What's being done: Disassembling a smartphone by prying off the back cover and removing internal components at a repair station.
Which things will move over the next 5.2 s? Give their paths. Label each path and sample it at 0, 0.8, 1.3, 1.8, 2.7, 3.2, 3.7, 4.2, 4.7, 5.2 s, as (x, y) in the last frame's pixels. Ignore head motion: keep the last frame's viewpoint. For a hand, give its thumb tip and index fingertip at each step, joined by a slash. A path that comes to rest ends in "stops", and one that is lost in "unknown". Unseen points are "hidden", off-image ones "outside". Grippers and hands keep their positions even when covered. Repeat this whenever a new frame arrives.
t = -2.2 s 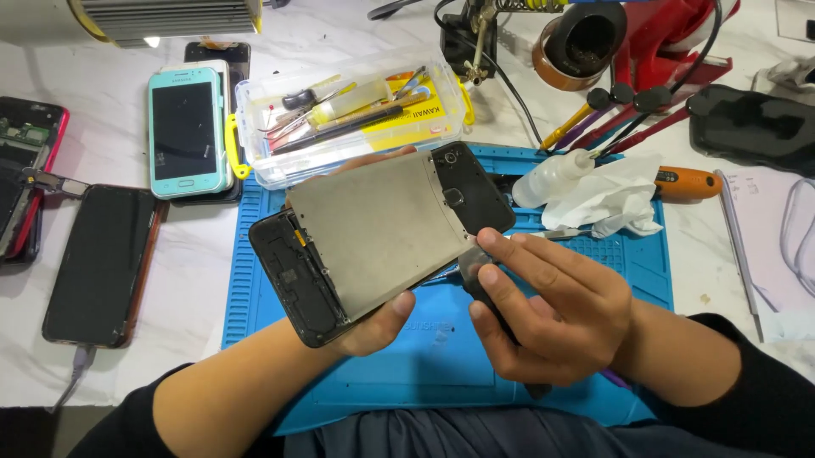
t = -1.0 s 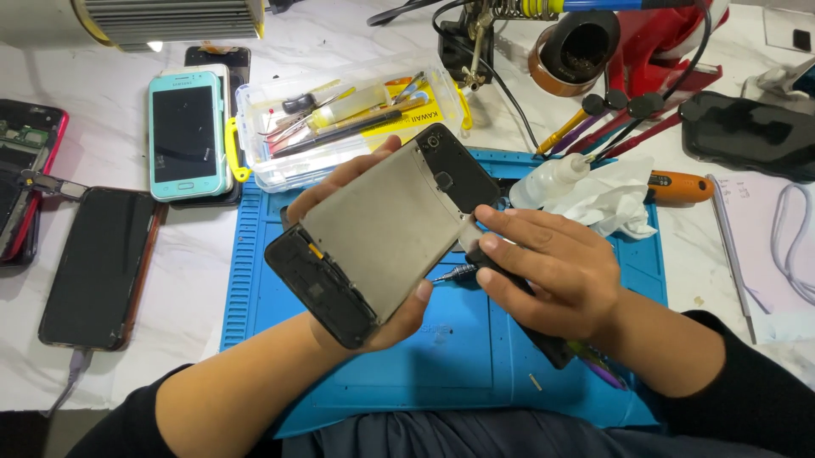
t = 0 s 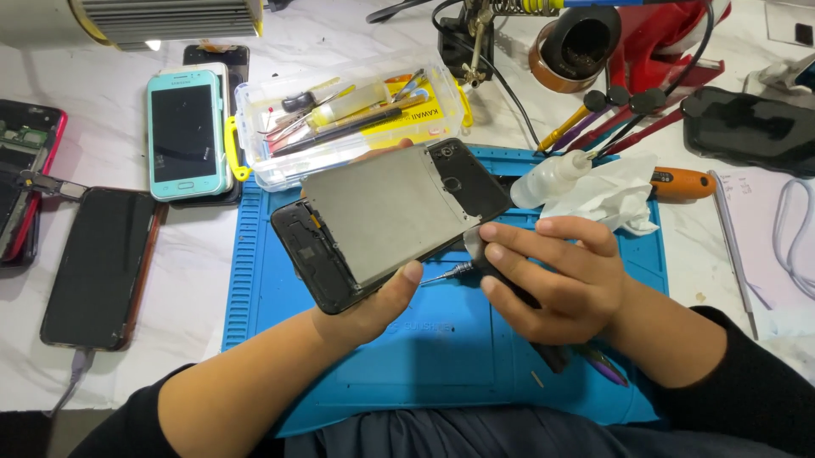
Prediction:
black smartphone with back cover off: (392, 225) (395, 248) (397, 258) (414, 267) (418, 271) (415, 277) (400, 278) (457, 265) (444, 254) (425, 252)
thin silver metal plate: (386, 215) (387, 249) (384, 279) (407, 301) (452, 286) (504, 250) (534, 212) (513, 240) (492, 304) (465, 280)
black-handled pry tool: (520, 305) (522, 318) (514, 344) (565, 373) (511, 357) (536, 339) (592, 304) (553, 316) (549, 362) (522, 257)
left hand: (417, 271)/(403, 215) (428, 298)/(430, 244) (394, 368)/(345, 241) (421, 374)/(363, 271) (476, 306)/(409, 261) (479, 350)/(404, 255) (475, 370)/(389, 247) (448, 310)/(354, 164) (403, 253)/(441, 197) (398, 223)/(430, 170)
right hand: (496, 281)/(492, 279) (497, 315)/(501, 292) (488, 339)/(488, 348) (520, 331)/(526, 320) (484, 307)/(493, 301) (497, 278)/(497, 270) (532, 248)/(518, 262) (526, 252)/(531, 247) (522, 258)/(515, 257) (495, 255)/(471, 243)

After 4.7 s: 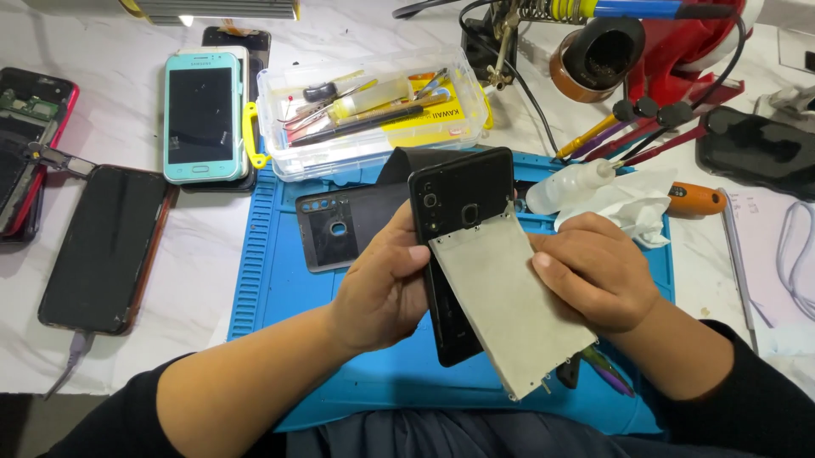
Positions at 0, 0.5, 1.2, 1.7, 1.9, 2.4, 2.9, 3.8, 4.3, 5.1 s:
black smartphone with back cover off: (469, 252) (451, 249) (430, 240) (427, 243) (428, 245) (427, 244) (427, 245) (435, 250) stops
thin silver metal plate: (512, 305) (486, 280) (477, 239) (474, 255) (472, 245) (487, 258) (498, 261) (483, 280) (487, 278) (539, 267)
black-handled pry tool: (569, 366) (546, 260) (545, 347) (530, 378) (550, 364) (577, 343) (594, 336) (534, 406) (562, 397) (669, 350)
left hand: (427, 249)/(467, 195) (428, 218)/(458, 167) (444, 244)/(427, 161) (440, 234)/(445, 168) (435, 231)/(443, 168) (435, 233)/(442, 172) (435, 234)/(442, 172) (451, 253)/(465, 188) (452, 252)/(464, 184) (440, 227)/(458, 173)
right hand: (543, 261)/(539, 259) (518, 256)/(494, 243) (509, 285)/(498, 264) (497, 304)/(490, 286) (510, 295)/(496, 277) (523, 290)/(519, 278) (529, 286)/(527, 277) (494, 323)/(496, 321) (510, 313)/(514, 313) (571, 283)/(587, 286)

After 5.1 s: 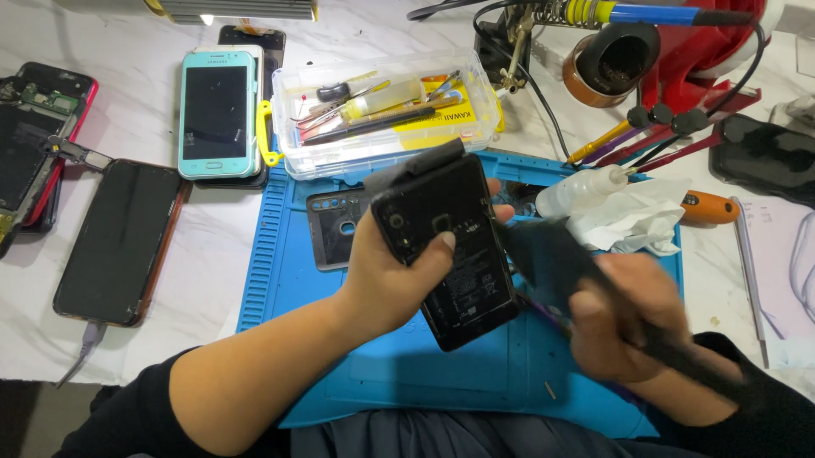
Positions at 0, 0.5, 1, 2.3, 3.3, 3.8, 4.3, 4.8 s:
black smartphone with back cover off: (450, 252) (446, 244) (447, 244) (470, 280) (476, 269) stops
thin silver metal plate: (550, 270) (616, 237) (600, 193) (592, 198) (570, 229) (523, 254) (510, 199) (429, 172)
black-handled pry tool: (681, 356) (750, 309) (710, 192) (714, 197) (681, 209) (656, 267) (648, 189) (542, 222)
left hand: (454, 227)/(472, 174) (451, 220)/(463, 160) (451, 230)/(465, 157) (484, 239)/(485, 205) (493, 240)/(498, 199) (484, 243)/(482, 247) (455, 196)/(454, 195) (425, 175)/(395, 173)
right hand: (582, 287)/(598, 290) (639, 266)/(661, 240) (626, 207)/(635, 177) (608, 208)/(615, 190) (586, 242)/(582, 222) (553, 265)/(556, 256) (586, 216)/(583, 176) (530, 240)/(517, 203)

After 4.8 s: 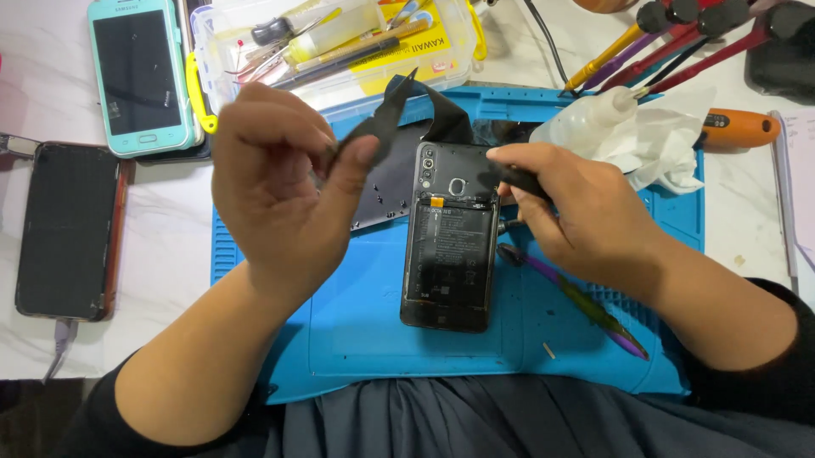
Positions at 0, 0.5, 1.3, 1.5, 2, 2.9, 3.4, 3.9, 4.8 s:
black smartphone with back cover off: (452, 237) (452, 237) (452, 237) (452, 237) (445, 239) (470, 221) (465, 223) (467, 223) (472, 222)
thin silver metal plate: (372, 130) (353, 145) (266, 208) (269, 208) (281, 190) stops
black-handled pry tool: (522, 181) (518, 215) (532, 244) (546, 225) stops
left hand: (363, 135)/(320, 138) (355, 176)/(371, 185) (398, 202)/(396, 190) (406, 203)/(404, 192) (411, 199)/(410, 185) (420, 179)/(425, 133) (421, 187)/(433, 156) (418, 196)/(433, 169) (436, 201)/(435, 171)
right hand: (520, 195)/(501, 153) (548, 219)/(525, 203) (534, 268)/(530, 223) (506, 233)/(508, 204) (505, 210)/(505, 160) (537, 210)/(549, 147) (555, 178)/(548, 141) stops

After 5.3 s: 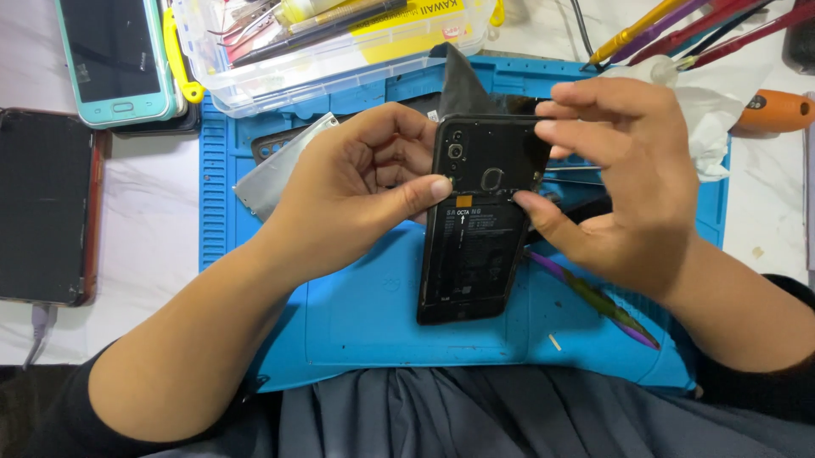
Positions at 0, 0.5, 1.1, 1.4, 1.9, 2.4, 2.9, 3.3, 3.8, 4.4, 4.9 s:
black smartphone with back cover off: (481, 219) (486, 225) (489, 224) (485, 225) (487, 214) (487, 192) (482, 156) (309, 151) (342, 208) (403, 287) (407, 201)
black-handled pry tool: (579, 211) (579, 211) (579, 211) (579, 211) (579, 211) (579, 211) (579, 211) (542, 236) (554, 223) (628, 232) (642, 235)
left hand: (449, 186)/(447, 155) (459, 220)/(473, 145) (458, 229)/(477, 140) (459, 223)/(473, 137) (450, 212)/(468, 134) (439, 188)/(454, 104) (413, 151)/(415, 63) (323, 94)/(381, 96) (299, 109)/(420, 136) (297, 319)/(489, 170) (404, 126)/(454, 120)
right hand: (526, 190)/(549, 128) (514, 198)/(536, 168) (522, 189)/(545, 168) (516, 197)/(545, 160) (517, 196)/(554, 147) (581, 141)/(587, 137) (592, 156)/(586, 139) (551, 248)/(548, 217) (550, 229)/(539, 216) (565, 228)/(534, 132) (573, 244)/(547, 213)

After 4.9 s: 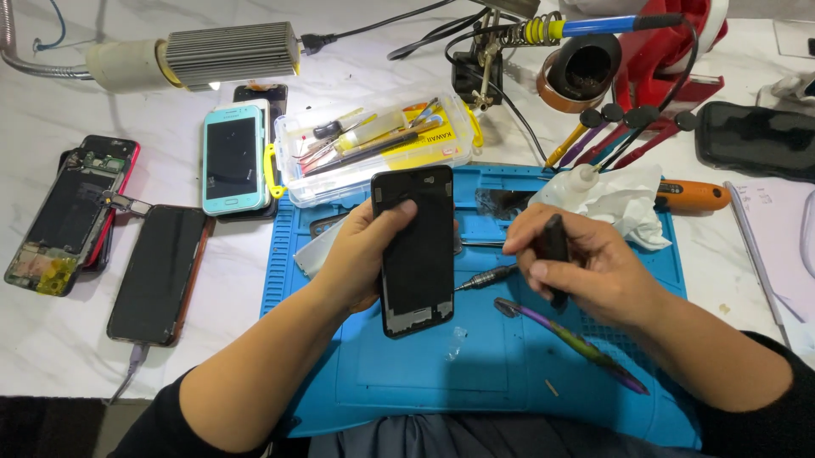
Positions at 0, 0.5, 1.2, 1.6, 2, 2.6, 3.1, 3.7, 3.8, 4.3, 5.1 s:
black smartphone with back cover off: (415, 251) (432, 273) (457, 302) (469, 312) (471, 312) (467, 308) (455, 298) (443, 292) (441, 288) (436, 275) (408, 248)
black-handled pry tool: (556, 258) (599, 218) (638, 326) (646, 336) (651, 338) (632, 351) (605, 339) (583, 323) (583, 319) (555, 325) (548, 321)
left hand: (411, 202)/(445, 201) (435, 243)/(455, 221) (467, 297)/(484, 271) (484, 314)/(497, 289) (486, 318)/(499, 289) (483, 317)/(494, 288) (472, 300)/(476, 280) (456, 283)/(459, 262) (454, 279)/(460, 259) (440, 259)/(452, 243) (386, 208)/(395, 198)
right hand: (525, 273)/(506, 254) (592, 214)/(580, 213) (562, 313)/(583, 283) (562, 322)/(577, 299) (566, 321)/(582, 297) (553, 316)/(567, 301) (531, 311)/(548, 301) (511, 298)/(525, 290) (510, 295)/(524, 287) (492, 297)/(502, 293) (487, 298)/(488, 293)

